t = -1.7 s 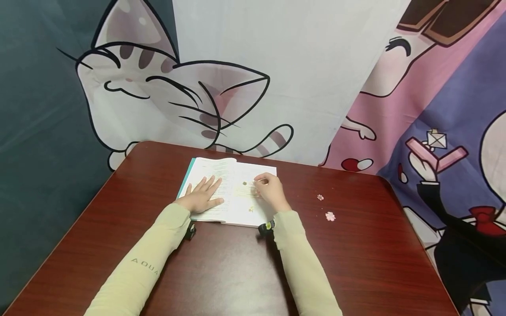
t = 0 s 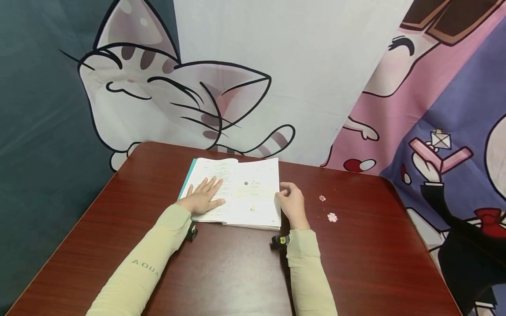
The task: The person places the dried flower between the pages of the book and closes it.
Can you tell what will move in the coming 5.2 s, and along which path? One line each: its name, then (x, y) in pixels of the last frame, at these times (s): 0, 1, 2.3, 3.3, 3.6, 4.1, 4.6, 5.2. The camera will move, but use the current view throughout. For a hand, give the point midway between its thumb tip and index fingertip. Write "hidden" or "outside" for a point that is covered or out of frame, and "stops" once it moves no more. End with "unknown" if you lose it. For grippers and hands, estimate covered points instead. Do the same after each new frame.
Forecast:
right hand: (279, 189) (254, 189) (232, 187) (232, 187) (233, 187) (237, 188) (279, 183) (323, 190)

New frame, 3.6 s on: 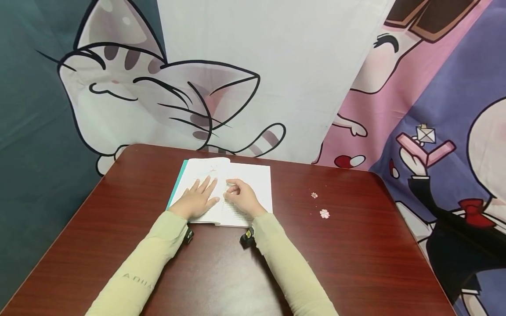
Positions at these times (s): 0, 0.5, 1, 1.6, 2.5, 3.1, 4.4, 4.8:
small pink dried flower: (314, 195) (314, 195) (314, 195) (314, 195) (313, 196) (308, 195) (255, 188) (246, 187)
right hand: (224, 188) (228, 188) (271, 182) (314, 187) (315, 199) (311, 196) (257, 188) (247, 187)

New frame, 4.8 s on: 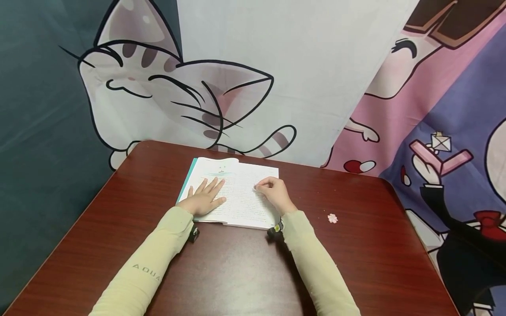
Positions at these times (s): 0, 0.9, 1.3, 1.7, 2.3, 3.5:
right hand: (256, 187) (249, 186) (250, 184) (261, 178) (276, 190) (277, 192)

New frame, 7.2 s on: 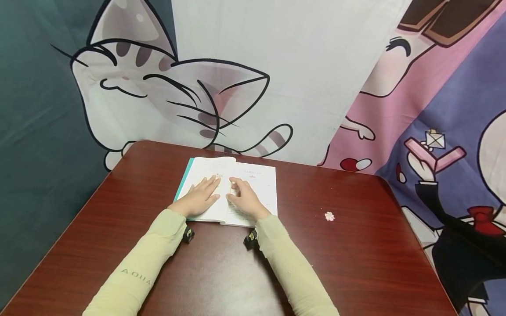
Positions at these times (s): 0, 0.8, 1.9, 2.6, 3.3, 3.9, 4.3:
right hand: (227, 187) (238, 186) (315, 192) (331, 214) (330, 219) (331, 218) (334, 216)

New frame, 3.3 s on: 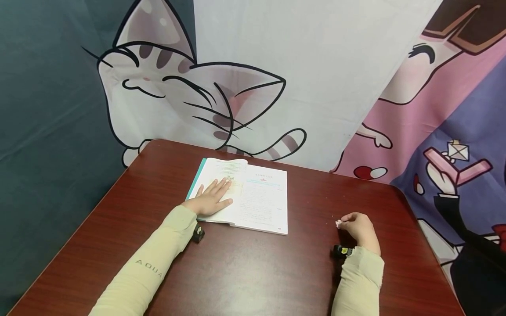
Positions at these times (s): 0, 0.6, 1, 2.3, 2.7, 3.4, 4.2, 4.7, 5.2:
larger pale pink dried flower: (338, 223) (338, 223) (339, 222) (333, 213) (321, 204) (300, 191) (262, 188) (256, 189) (256, 189)
right hand: (342, 226) (343, 226) (345, 223) (340, 214) (326, 203) (303, 190) (264, 185) (257, 188) (259, 188)

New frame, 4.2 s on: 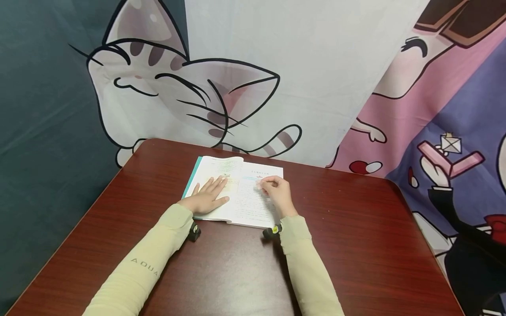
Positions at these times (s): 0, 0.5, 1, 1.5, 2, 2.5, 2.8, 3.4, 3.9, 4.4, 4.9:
storybook with teal-edged cover: (236, 192) (236, 192) (236, 192) (236, 192) (236, 192) (236, 192) (236, 191) (237, 190) (239, 185) (251, 186) (258, 189)
right hand: (260, 183) (253, 186) (255, 185) (258, 183) (247, 193) (226, 209) (226, 206) (227, 205) (227, 202) (233, 189) (267, 170)

